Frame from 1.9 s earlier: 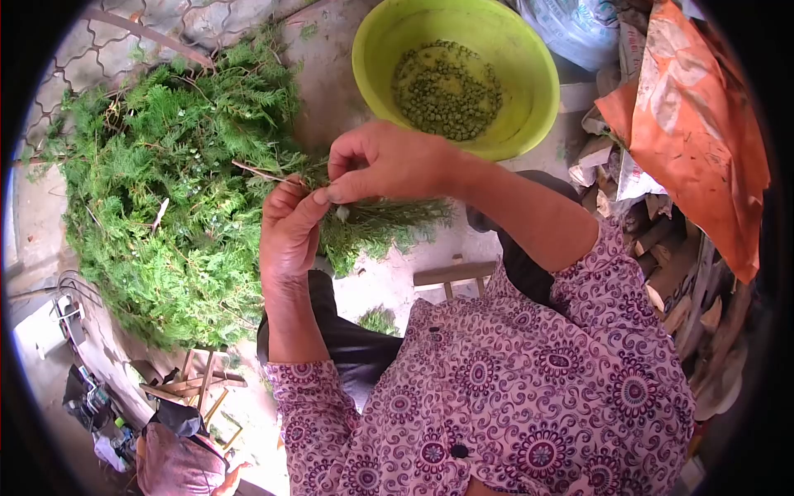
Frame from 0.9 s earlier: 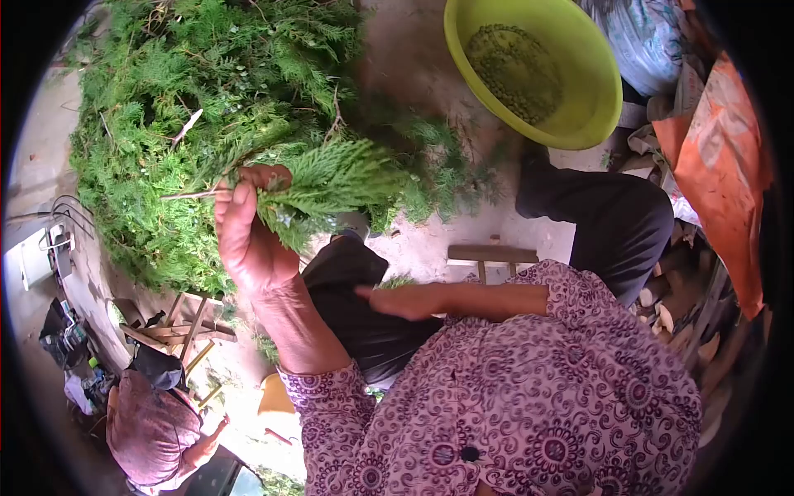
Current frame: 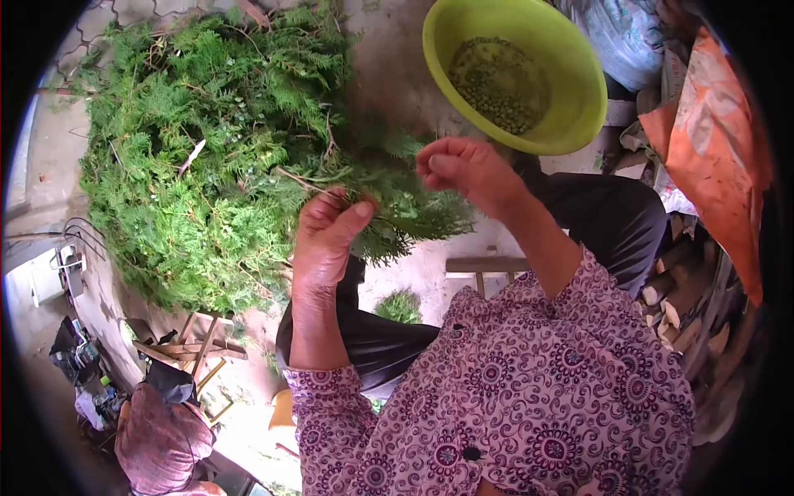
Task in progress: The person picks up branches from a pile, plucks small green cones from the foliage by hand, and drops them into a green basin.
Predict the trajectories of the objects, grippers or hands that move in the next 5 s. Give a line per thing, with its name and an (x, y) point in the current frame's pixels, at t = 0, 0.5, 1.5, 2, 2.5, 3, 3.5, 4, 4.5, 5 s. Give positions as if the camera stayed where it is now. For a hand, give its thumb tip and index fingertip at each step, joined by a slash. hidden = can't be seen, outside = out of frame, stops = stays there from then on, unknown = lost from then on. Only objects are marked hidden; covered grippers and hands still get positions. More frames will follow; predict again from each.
small cypress sprig with bare stem: (378, 213) (392, 232) (405, 181) (362, 184) (369, 169) (382, 171) (368, 172) (367, 164) (367, 209) (258, 383)
left hand: (365, 206)/(359, 197) (378, 213)/(372, 198) (397, 199)/(402, 186) (357, 163)/(357, 170) (384, 170)/(375, 167) (375, 157)/(381, 162) (367, 172)/(360, 162) (390, 181)/(378, 157) (366, 214)/(353, 186) (240, 394)/(239, 393)
right hand: (435, 157)/(422, 158) (407, 230)/(390, 209) (446, 153)/(453, 146) (412, 204)/(416, 207) (400, 186)/(408, 180) (404, 194)/(407, 178) (417, 188)/(421, 185) (408, 184)/(407, 178) (490, 208)/(480, 202) (573, 84)/(574, 71)

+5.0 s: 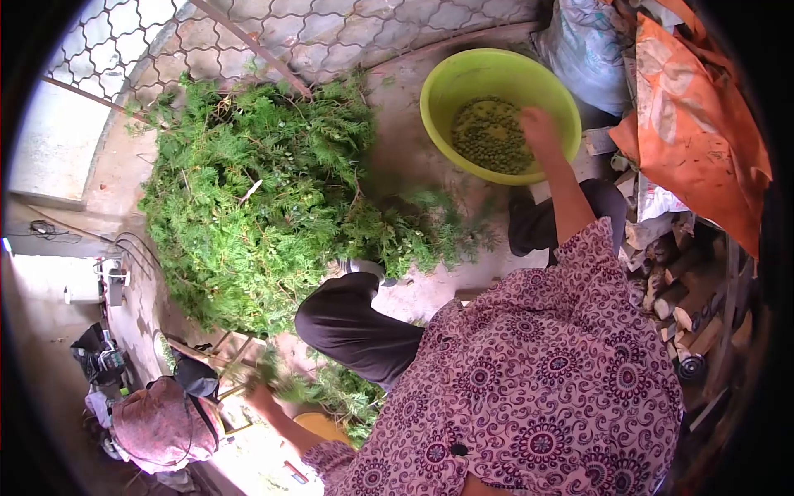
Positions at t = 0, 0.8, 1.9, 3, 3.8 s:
leafy cypress frond: hidden hidden (374, 224) (354, 153) (329, 168)
left hand: (257, 378)/(257, 381) (267, 362)/(269, 372) (315, 217)/(303, 208) (329, 145)/(337, 143) (279, 149)/(326, 123)
right hand: (524, 116)/(526, 105) (531, 136)/(525, 135) (378, 224)/(378, 225) (393, 117)/(392, 116) (370, 167)/(363, 169)

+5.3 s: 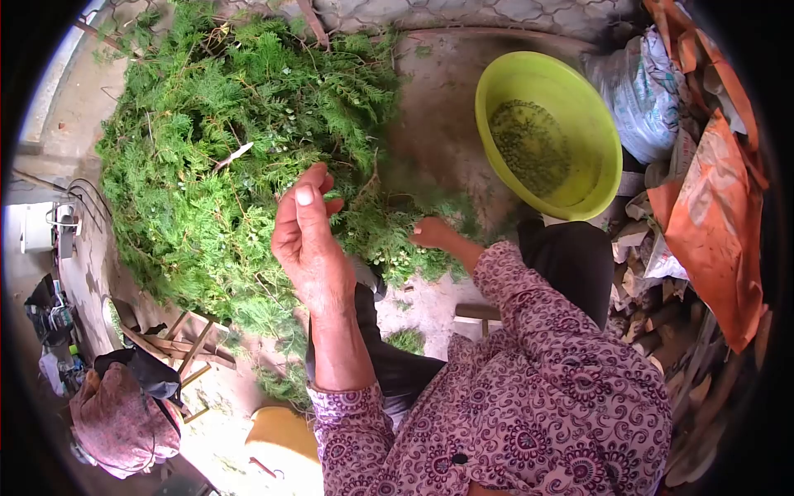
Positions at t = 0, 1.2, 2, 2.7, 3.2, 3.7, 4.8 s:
forked cypress branch with cone clusters: (416, 242) (452, 201) (465, 218) (473, 224) (480, 233) (465, 222) (414, 229)
left hand: (300, 188)/(317, 170) (436, 227)/(449, 192) (492, 181)/(499, 188) (482, 190)/(499, 190) (491, 207)/(509, 210) (490, 175)/(489, 185) (413, 143)/(429, 149)
right hand: (410, 238)/(417, 235) (448, 201)/(456, 220) (498, 154)/(488, 160) (527, 156)/(519, 153) (511, 188)/(510, 187) (584, 109)/(577, 103) (499, 217)/(471, 171)

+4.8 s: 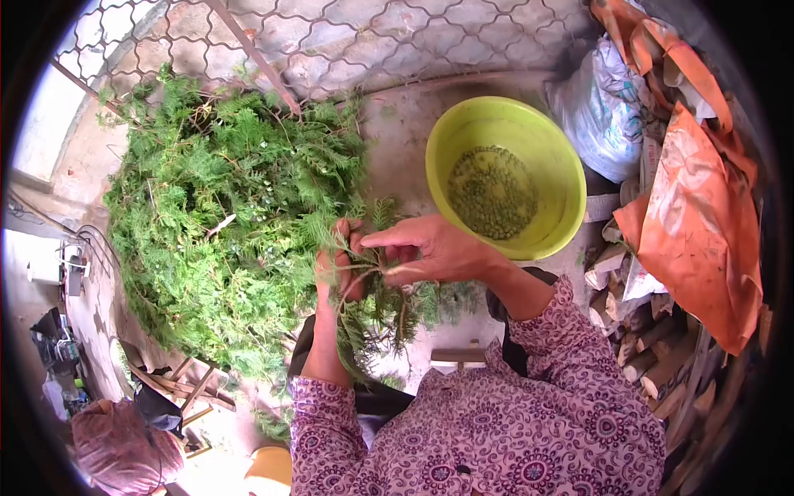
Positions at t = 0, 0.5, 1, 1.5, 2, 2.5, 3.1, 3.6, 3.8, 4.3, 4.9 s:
forked cypress branch with cone clusters: (372, 285) (405, 257) (425, 259) (404, 263) (374, 221) (402, 216) (398, 236) (370, 242) (381, 239) (389, 260) (399, 261)
left hand: (338, 221)/(354, 222) (367, 227)/(378, 219) (404, 246)/(367, 196) (368, 241)/(363, 223) (356, 231)/(352, 217) (379, 292)/(373, 239) (397, 237)/(390, 222) (361, 225)/(362, 217) (378, 230)/(382, 225) (387, 239)/(390, 236) (380, 249)/(374, 238)
right hand: (394, 279)/(371, 244) (413, 206)/(411, 218) (409, 201)/(409, 216) (426, 183)/(417, 189) (393, 217)/(402, 237) (395, 208)/(407, 214) (382, 266)/(389, 258) (391, 246)/(394, 230) (391, 234)/(391, 211) (392, 235)/(399, 227) (433, 182)/(431, 187)

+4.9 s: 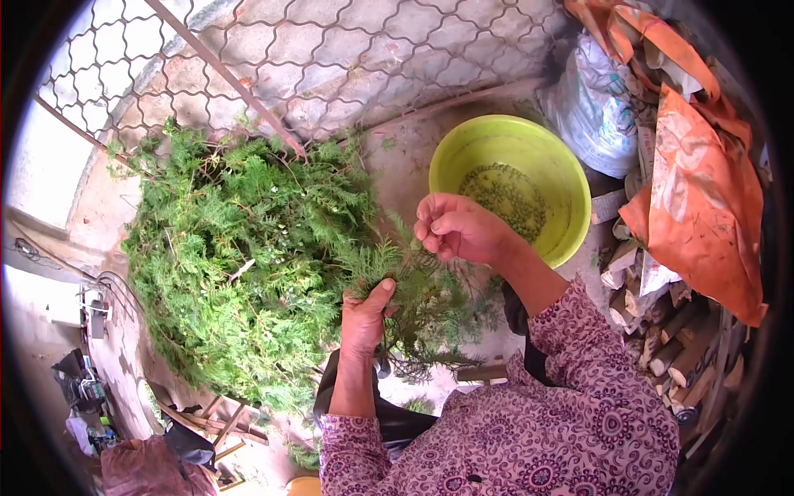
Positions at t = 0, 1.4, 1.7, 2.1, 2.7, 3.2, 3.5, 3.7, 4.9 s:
forked cypress branch with cone clusters: (409, 291) (383, 289) (357, 283) (362, 286) (356, 286) (375, 287) (398, 267) (402, 264) (381, 295)
left hand: (390, 283)/(384, 273) (340, 290)/(341, 281) (300, 289)/(318, 276) (298, 277)/(318, 275) (293, 286)/(310, 274) (346, 308)/(331, 265) (440, 373)/(449, 333) (414, 369)/(431, 320) (356, 271)/(359, 270)
right hand: (430, 217)/(429, 221) (482, 167)/(484, 151) (430, 239)/(425, 230) (422, 266)/(419, 261) (400, 282)/(421, 286) (380, 287)/(374, 304) (383, 290)/(383, 294) (390, 287)/(393, 278) (428, 303)/(418, 305)

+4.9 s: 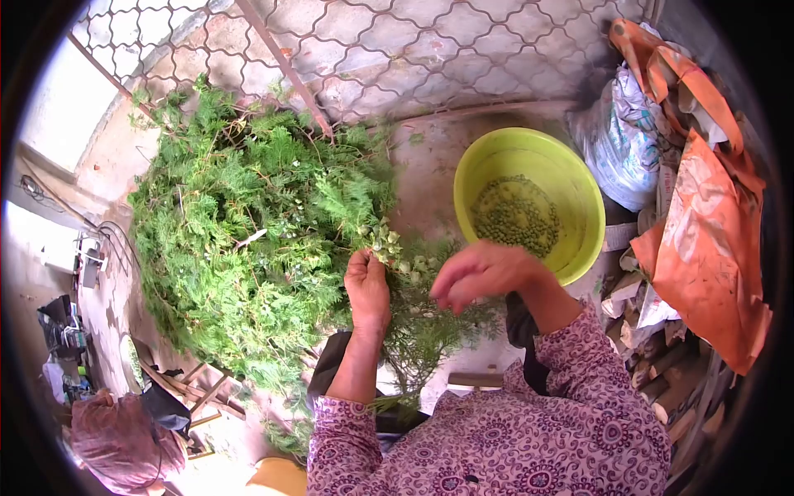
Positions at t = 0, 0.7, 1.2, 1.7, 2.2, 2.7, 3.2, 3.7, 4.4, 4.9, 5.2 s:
forked cypress branch with cone clusters: (399, 283) (426, 281) (427, 294) (422, 307) (428, 305) (423, 319) (435, 305) (430, 313) (421, 308) (410, 301) (418, 301)
left hand: (378, 255)/(382, 254) (408, 257)/(412, 262) (413, 262)/(421, 267) (424, 273)/(429, 268) (431, 260)/(438, 270) (428, 265)/(434, 282) (442, 265)/(450, 277) (443, 264)/(451, 273) (420, 258)/(430, 270) (406, 250)/(418, 259) (413, 249)/(425, 258)
right hand: (453, 296)/(441, 298) (441, 259)/(432, 251) (486, 188)/(483, 188) (452, 224)/(445, 214) (445, 231)/(442, 217) (523, 178)/(526, 171) (449, 249)/(437, 237) (446, 234)/(446, 238) (453, 256)/(445, 246) (478, 195)/(475, 193) (439, 241)/(434, 242)

